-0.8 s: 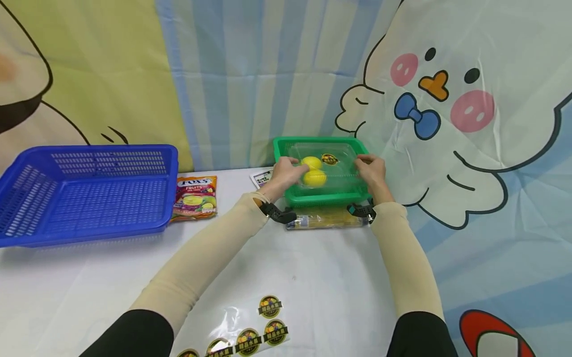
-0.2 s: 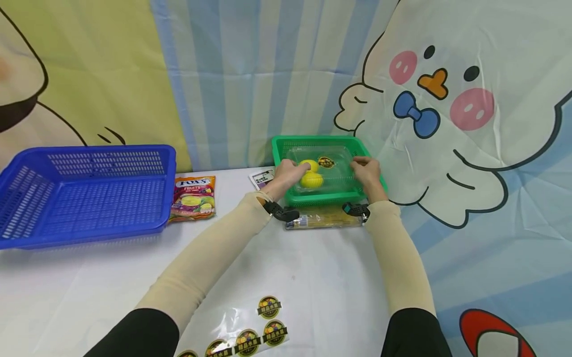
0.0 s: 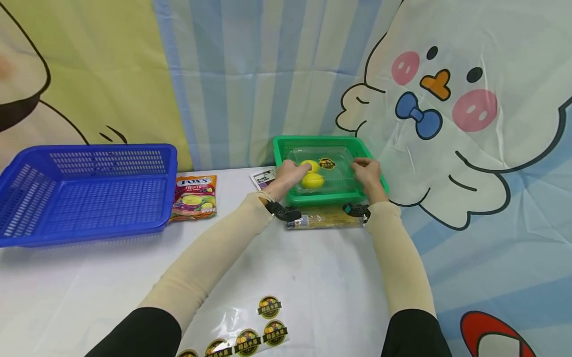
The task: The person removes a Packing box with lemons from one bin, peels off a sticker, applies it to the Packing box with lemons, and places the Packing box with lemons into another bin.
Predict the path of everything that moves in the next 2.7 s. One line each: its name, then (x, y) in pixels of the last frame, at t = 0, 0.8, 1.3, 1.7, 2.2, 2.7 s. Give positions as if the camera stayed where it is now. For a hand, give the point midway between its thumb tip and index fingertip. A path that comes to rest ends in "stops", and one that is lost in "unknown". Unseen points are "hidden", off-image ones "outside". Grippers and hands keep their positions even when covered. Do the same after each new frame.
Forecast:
left hand: (302, 170) (303, 171) (303, 172) (304, 174) (301, 165) (256, 162)

